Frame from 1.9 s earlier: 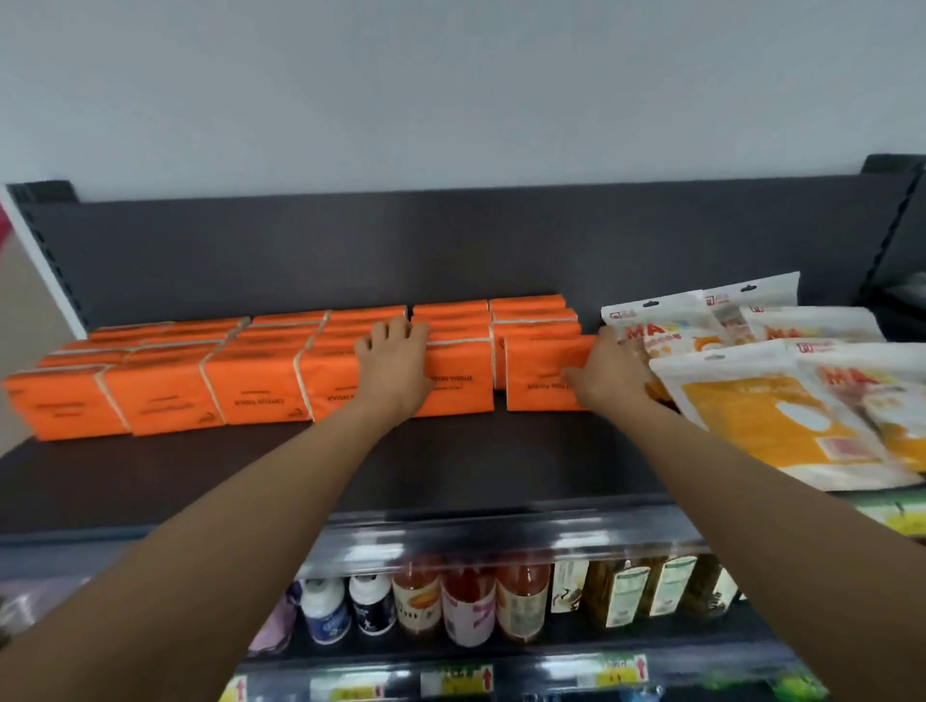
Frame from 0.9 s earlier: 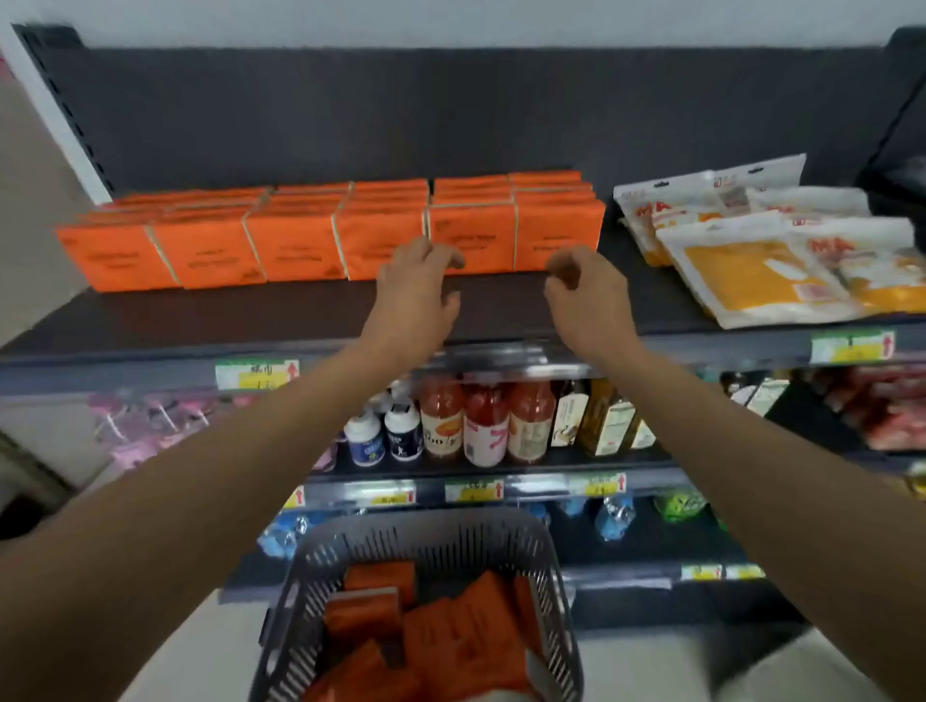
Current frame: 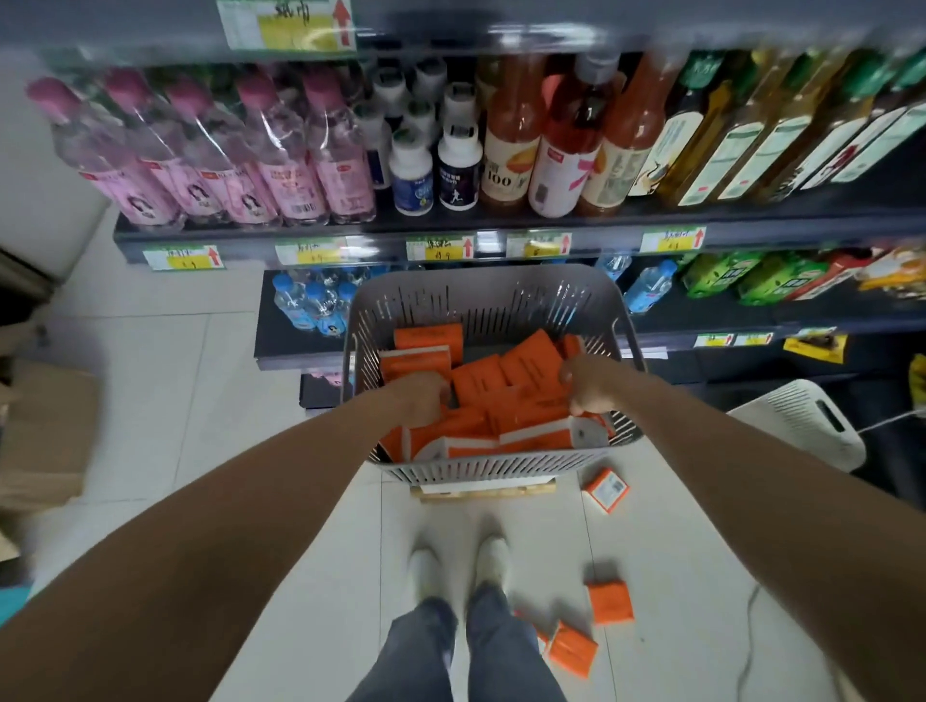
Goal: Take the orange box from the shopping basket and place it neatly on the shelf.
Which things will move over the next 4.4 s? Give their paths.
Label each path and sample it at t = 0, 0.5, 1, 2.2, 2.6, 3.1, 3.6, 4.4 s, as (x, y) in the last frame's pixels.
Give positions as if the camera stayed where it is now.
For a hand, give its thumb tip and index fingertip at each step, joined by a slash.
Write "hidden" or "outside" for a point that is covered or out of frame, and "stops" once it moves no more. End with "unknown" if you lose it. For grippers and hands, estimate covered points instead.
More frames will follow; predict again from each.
orange tissue box: (446, 430) (457, 421) (448, 290) outside outside outside outside outside
orange tissue box: hidden (594, 405) (568, 208) outside outside outside outside outside
left hand: (450, 409)/(446, 420) (450, 403)/(451, 409) (418, 275)/(418, 250) outside outside outside outside outside
right hand: (573, 405)/(570, 397) (576, 395)/(577, 387) (592, 183)/(579, 169) outside outside outside outside outside

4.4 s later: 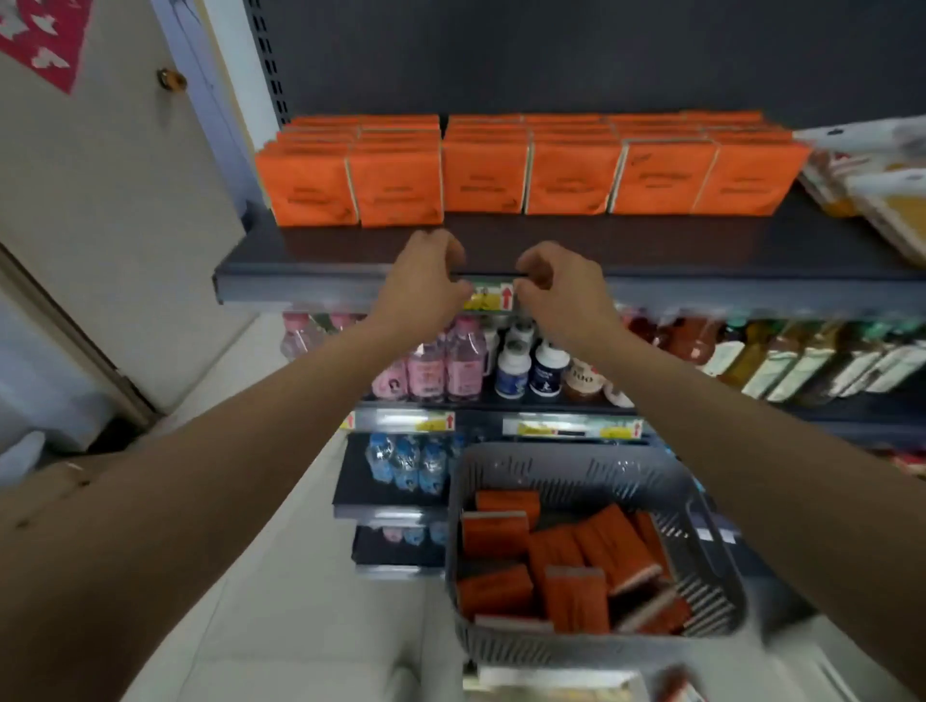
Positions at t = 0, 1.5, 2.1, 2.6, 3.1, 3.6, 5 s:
orange tissue box: (495, 533) (512, 524) (576, 429) (521, 219) (486, 194) (493, 195) (474, 198)
orange tissue box: (619, 547) (610, 532) (680, 387) (656, 195) (593, 195) (577, 194) (550, 190)
left hand: (464, 282)/(456, 259) (512, 518)/(509, 501) (578, 411)/(582, 390) (501, 203)/(522, 173) (463, 168)/(479, 153) (459, 168)/(475, 139) (591, 509)/(583, 488)
right hand: (518, 276)/(518, 267) (623, 533)/(624, 531) (717, 380)/(705, 369) (720, 190)/(704, 167) (633, 176)/(616, 144) (593, 194)/(631, 169) (656, 483)/(651, 488)

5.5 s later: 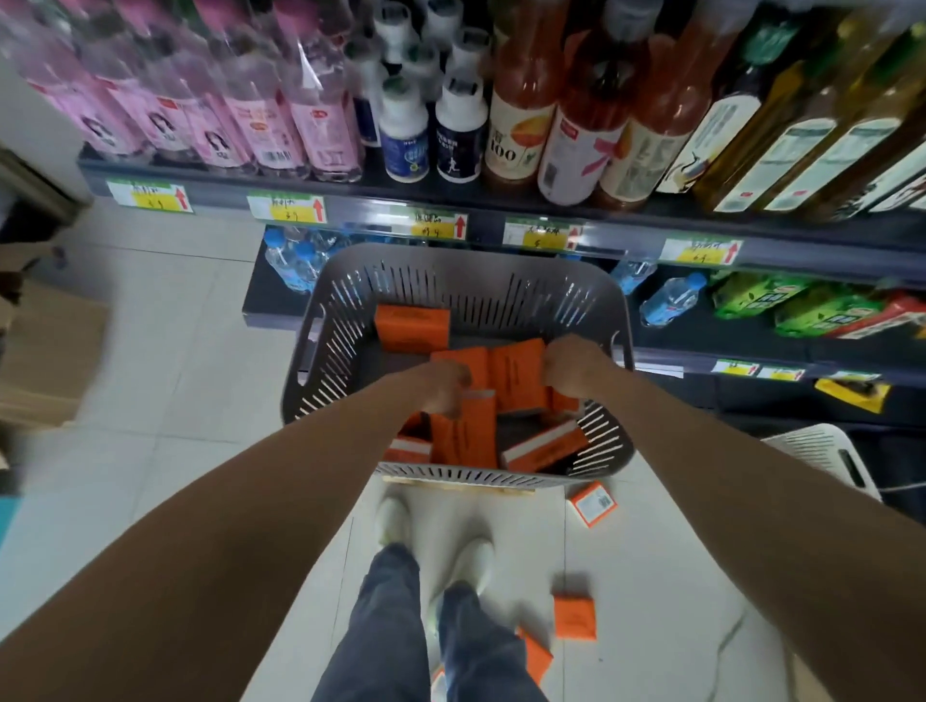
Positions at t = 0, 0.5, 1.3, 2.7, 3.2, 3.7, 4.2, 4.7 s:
orange tissue box: (466, 430) (452, 395) (388, 315) outside outside outside outside outside
orange tissue box: (466, 368) (466, 368) (450, 378) outside outside outside outside outside
left hand: (455, 416)/(465, 379) (436, 389)/(446, 368) (363, 328)/(365, 268) outside outside outside outside outside
right hand: (546, 364)/(549, 378) (507, 367)/(509, 379) (455, 371)/(463, 363) outside outside outside outside outside

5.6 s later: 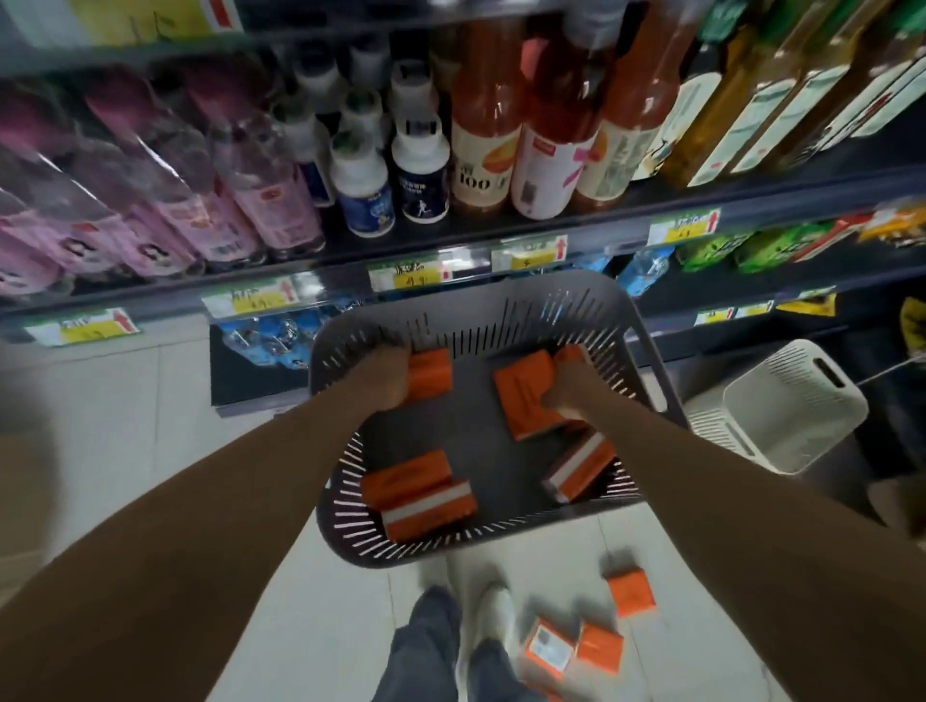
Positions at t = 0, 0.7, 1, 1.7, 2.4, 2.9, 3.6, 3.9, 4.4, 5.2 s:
orange tissue box: (422, 375) (428, 388) (419, 378) (91, 125) hidden outside outside outside stops
orange tissue box: (528, 394) (501, 393) (491, 387) (452, 56) hidden outside outside outside stops
left hand: (420, 386)/(422, 351) (408, 382)/(405, 366) (404, 375)/(396, 359) outside unknown
right hand: (545, 378)/(550, 360) (513, 401)/(520, 403) (510, 394)/(509, 389) outside unknown

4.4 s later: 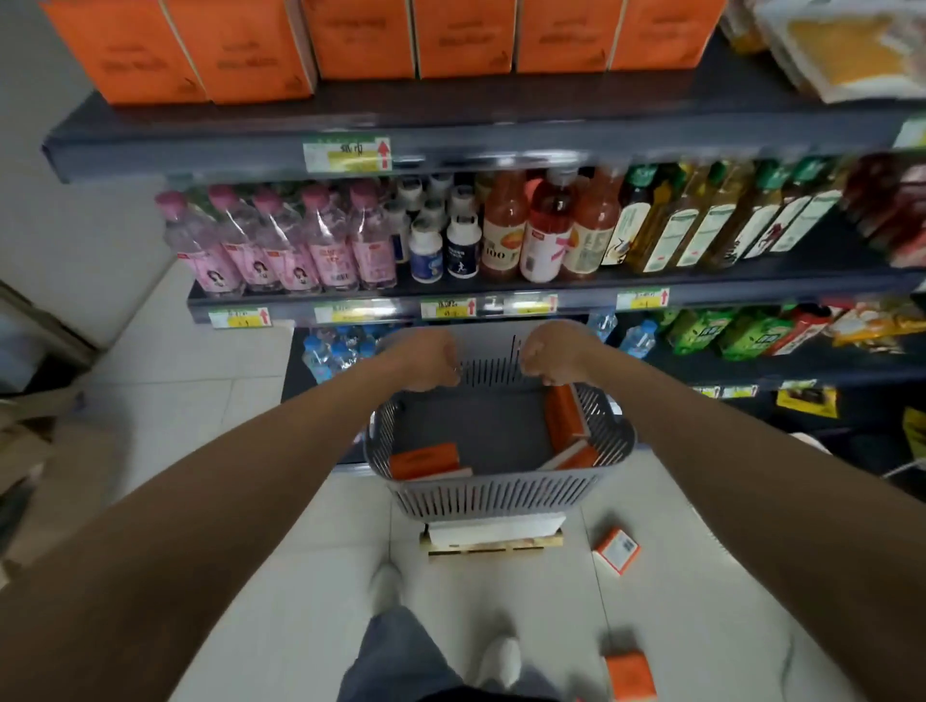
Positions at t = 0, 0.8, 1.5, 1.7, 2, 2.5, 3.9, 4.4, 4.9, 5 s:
orange tissue box: (425, 460) (438, 461) (442, 380) (436, 339) (420, 268) (378, 121) (366, 31) (367, 28) (354, 31) (354, 31)
orange tissue box: (570, 457) (554, 473) (536, 357) (545, 310) (564, 237) (529, 51) (465, 24) stops
left hand: (456, 376)/(449, 370) (435, 463)/(435, 457) (439, 371)/(435, 346) (430, 327)/(423, 294) (415, 260)/(405, 220) (371, 97)/(342, 50) (346, 30)/outside (356, 33)/outside (503, 178)/(513, 164) (509, 243)/(515, 231)
right hand: (527, 365)/(526, 366) (546, 455)/(561, 459) (544, 363)/(552, 307) (558, 315)/(563, 248) (565, 212)/(556, 146) (544, 46)/(548, 43) (472, 7)/outside (487, 18)/(533, 6) (549, 85)/(556, 75) (550, 157)/(553, 152)

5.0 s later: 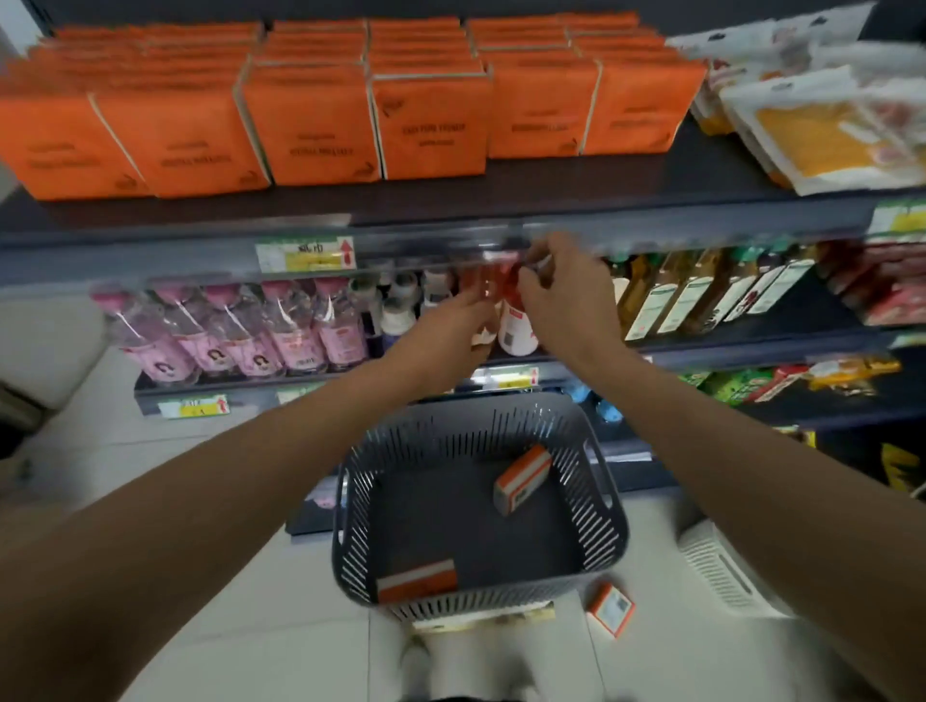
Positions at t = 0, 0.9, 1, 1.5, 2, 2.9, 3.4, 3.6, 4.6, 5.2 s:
orange tissue box: (417, 582) (425, 583) (423, 575) (430, 556) (443, 475) (562, 82) (568, 110) (562, 118) (573, 115) (575, 95)
orange tissue box: (522, 479) (522, 479) (521, 480) (499, 469) (520, 391) (706, 77) (700, 105) (674, 114) (674, 104) (699, 98)
left hand: (485, 341)/(491, 326) (437, 586)/(440, 552) (432, 562)/(438, 542) (428, 548)/(433, 518) (433, 450)/(443, 406) (529, 57)/(561, 3) (559, 96)/(585, 60) (557, 106)/(568, 72) (579, 96)/(579, 42) (614, 150)/(646, 111)
right hand: (526, 260)/(528, 252) (494, 474)/(502, 472) (493, 473)/(505, 469) (514, 468)/(503, 467) (540, 370)/(518, 369) (780, 72)/(770, 15) (767, 72)/(738, 39) (730, 93)/(695, 61) (683, 85)/(699, 25) (666, 182)/(664, 155)

